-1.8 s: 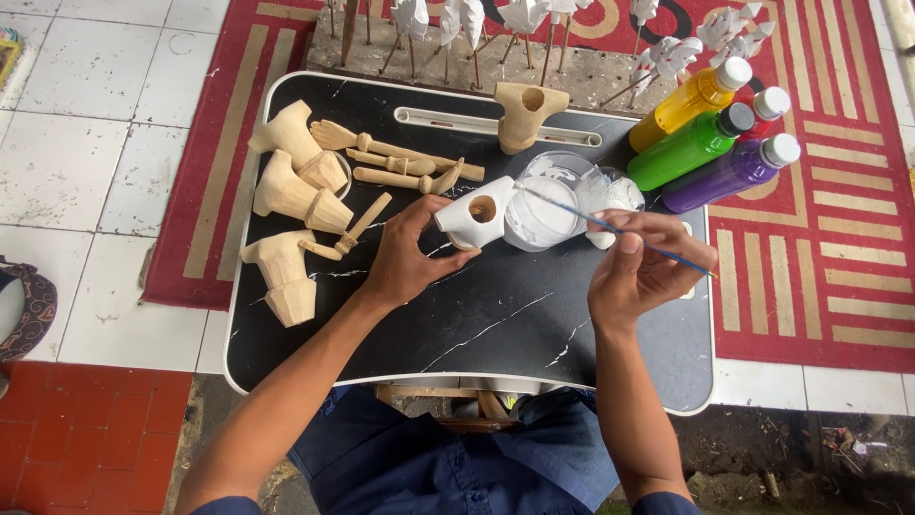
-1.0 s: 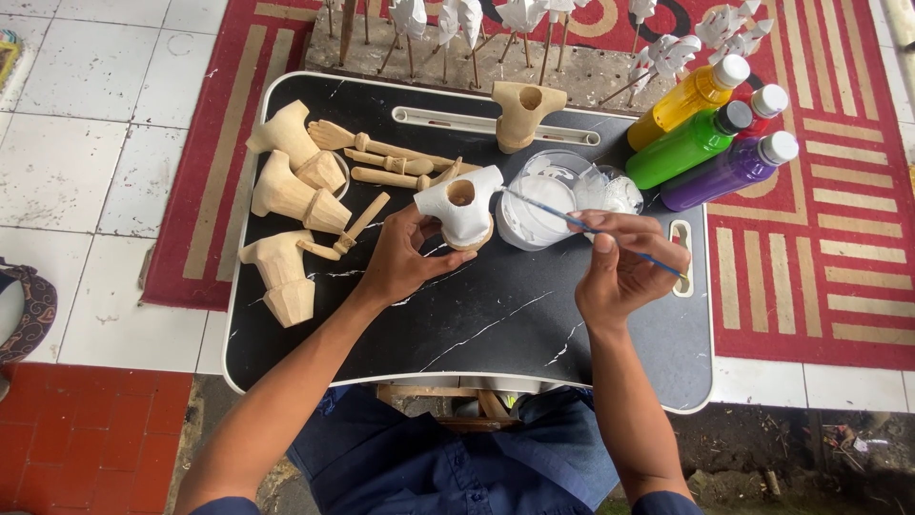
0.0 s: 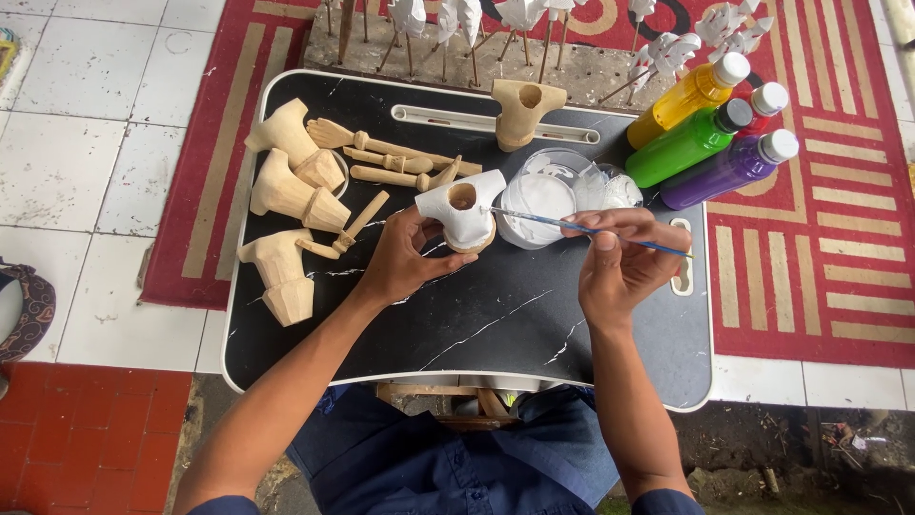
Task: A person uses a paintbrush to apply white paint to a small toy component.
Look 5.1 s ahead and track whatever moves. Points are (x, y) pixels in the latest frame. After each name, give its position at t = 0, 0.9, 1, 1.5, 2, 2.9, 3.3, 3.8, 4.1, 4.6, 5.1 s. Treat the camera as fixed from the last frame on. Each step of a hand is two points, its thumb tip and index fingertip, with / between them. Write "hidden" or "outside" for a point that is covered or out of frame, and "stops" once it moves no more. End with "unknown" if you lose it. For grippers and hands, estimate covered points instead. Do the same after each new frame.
white-painted wooden puppet torso: (463, 209) (464, 199) (464, 198) (460, 200) (462, 201) (473, 215) stops
thin blue paintbrush: (590, 232) (566, 258) (561, 257) (588, 234) (582, 238) (603, 229) (609, 215) (610, 212) (605, 227) (607, 226) (614, 217)
left hand: (476, 263)/(465, 216) (468, 246)/(446, 208) (468, 244)/(444, 209) (468, 243)/(445, 208) (469, 246)/(446, 209) (473, 251)/(455, 216) (475, 248)/(457, 209) stops
right hand: (609, 231)/(631, 238) (575, 262)/(598, 269) (570, 262)/(592, 269) (600, 241)/(622, 250) (593, 243)/(615, 252) (620, 230)/(643, 237) (622, 217)/(642, 228) (620, 213)/(642, 226) (624, 225)/(647, 234) (628, 224)/(649, 232) (640, 221)/(657, 228)

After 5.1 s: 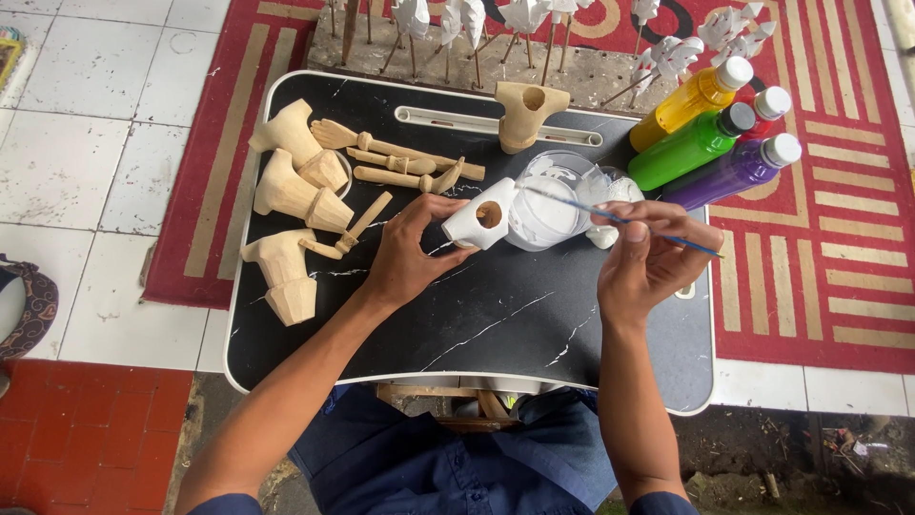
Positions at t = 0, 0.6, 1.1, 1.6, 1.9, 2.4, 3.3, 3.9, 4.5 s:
white-painted wooden puppet torso: (480, 217) (479, 215) (473, 210) (468, 204) (470, 207) (475, 211) (483, 217) (487, 221) (472, 206)
thin blue paintbrush: (618, 219) (608, 227) (605, 227) (627, 216) (604, 227) (605, 228) (611, 223) (610, 224) (658, 207)
left hand: (480, 245)/(463, 208) (479, 247)/(459, 208) (475, 248)/(455, 211) (478, 261)/(466, 219) (480, 265)/(469, 221) (481, 259)/(466, 217) (478, 247)/(464, 207) (477, 246)/(469, 206) (473, 239)/(456, 198)
right hand: (643, 223)/(660, 231) (632, 227)/(652, 233) (626, 225)/(649, 230) (650, 224)/(667, 230) (612, 221)/(636, 234) (616, 224)/(637, 233) (632, 223)/(651, 230) (630, 225)/(650, 230) (667, 202)/(684, 211)

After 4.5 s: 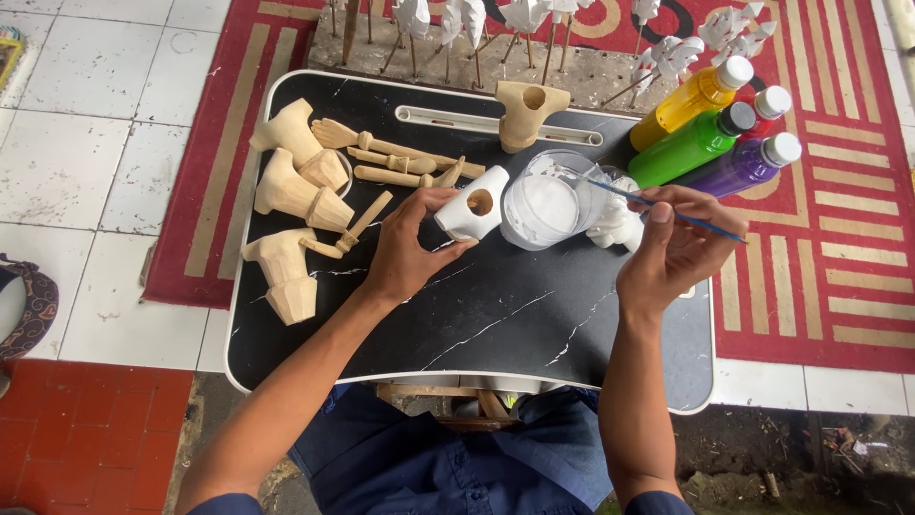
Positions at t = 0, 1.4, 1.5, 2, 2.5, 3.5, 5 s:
white-painted wooden puppet torso: (472, 206) (447, 197) (449, 196) (458, 195) (465, 198) stops
thin blue paintbrush: (658, 206) (625, 201) (623, 200) (608, 202) (626, 202) (580, 250) (562, 257)
right hand: (667, 202)/(684, 211) (628, 192)/(644, 198) (623, 190)/(639, 198) (607, 192)/(617, 194) (623, 191)/(638, 194) (596, 253)/(617, 258) (566, 258)/(582, 263)

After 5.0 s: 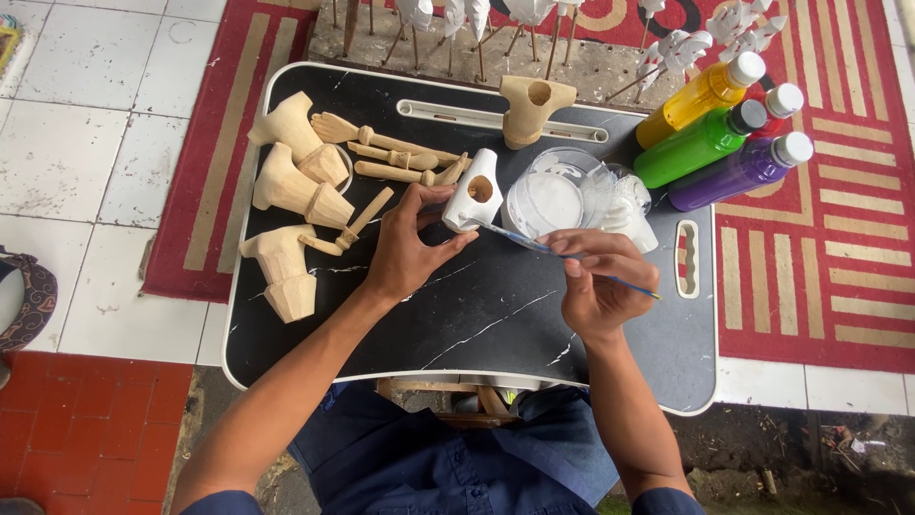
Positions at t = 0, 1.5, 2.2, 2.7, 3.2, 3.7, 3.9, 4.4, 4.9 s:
thin blue paintbrush: (566, 257) (553, 278) (550, 271) (559, 261) (563, 267) (556, 264) (569, 264) (561, 268) (557, 260)
right hand: (571, 259)/(587, 264) (551, 284)/(559, 295) (546, 278)/(558, 286) (560, 269)/(573, 274) (565, 270)/(576, 278) (559, 267)/(572, 276) (576, 265)/(587, 272) (564, 273)/(576, 281) (572, 268)/(582, 272)

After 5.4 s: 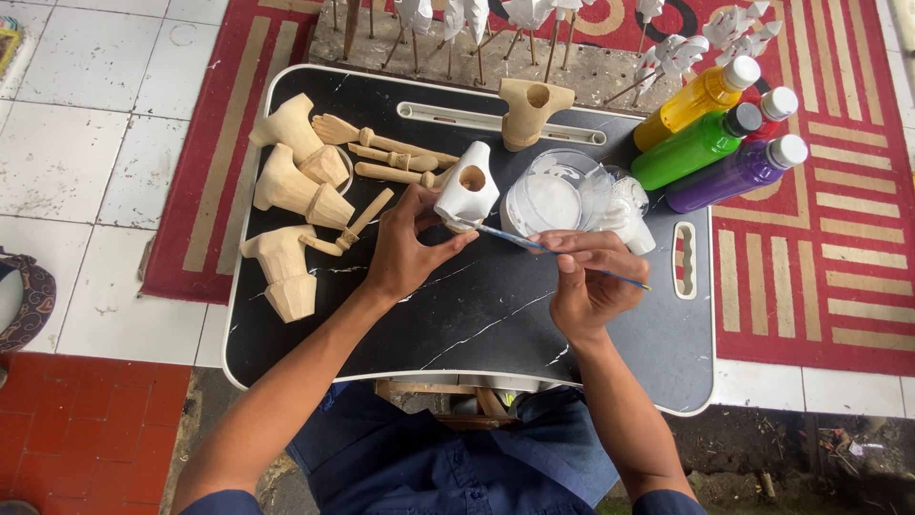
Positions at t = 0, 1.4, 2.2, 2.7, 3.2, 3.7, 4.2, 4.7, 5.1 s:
white-painted wooden puppet torso: (466, 187) (468, 185) (467, 185) (469, 188) (467, 186) (464, 186) (465, 193) (472, 205) (479, 212)
thin blue paintbrush: (552, 252) (558, 247) (548, 256) (544, 254) (553, 254) (566, 241) (584, 230) (602, 218) (609, 221)
left hand: (475, 238)/(446, 204) (474, 236)/(444, 204) (474, 236)/(443, 205) (476, 239)/(447, 206) (475, 236)/(443, 205) (472, 237)/(442, 207) (474, 247)/(447, 212) (473, 258)/(453, 220) (478, 258)/(459, 220)
right hand: (566, 255)/(581, 262) (565, 247)/(579, 255) (556, 260)/(569, 268) (558, 260)/(571, 267) (561, 259)/(575, 265) (579, 243)/(595, 252) (594, 224)/(612, 235) (617, 214)/(633, 223) (624, 214)/(638, 220)

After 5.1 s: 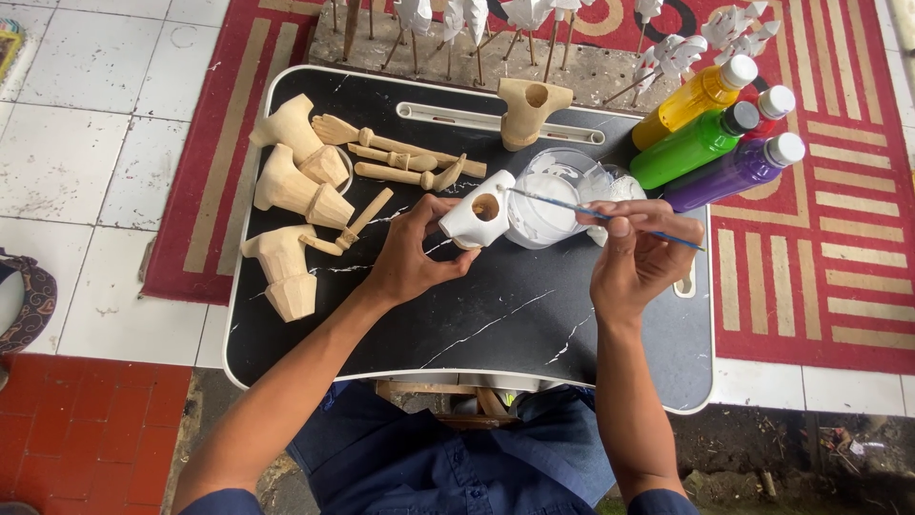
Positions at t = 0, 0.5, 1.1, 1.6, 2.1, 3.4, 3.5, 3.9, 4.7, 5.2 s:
white-painted wooden puppet torso: (478, 212) (480, 212) (467, 187) (465, 183) (462, 183) (472, 196) (474, 197) (478, 204) stops
thin blue paintbrush: (606, 219) (611, 213) (550, 256) (539, 258) (546, 260) (589, 223) (603, 223) (585, 225) (618, 213) (604, 171)
left hand: (477, 257)/(457, 220) (475, 255)/(458, 218) (473, 242)/(444, 211) (473, 237)/(439, 208) (470, 234)/(437, 204) (473, 234)/(448, 197) (472, 234)/(451, 201) (469, 239)/(453, 205) stops
right hand: (621, 212)/(635, 218) (624, 208)/(641, 217) (553, 259)/(563, 269) (542, 268)/(551, 273) (548, 264)/(561, 271) (604, 221)/(622, 227) (623, 222)/(639, 226) (579, 216)/(600, 221) (633, 212)/(656, 216) (600, 164)/(619, 165)

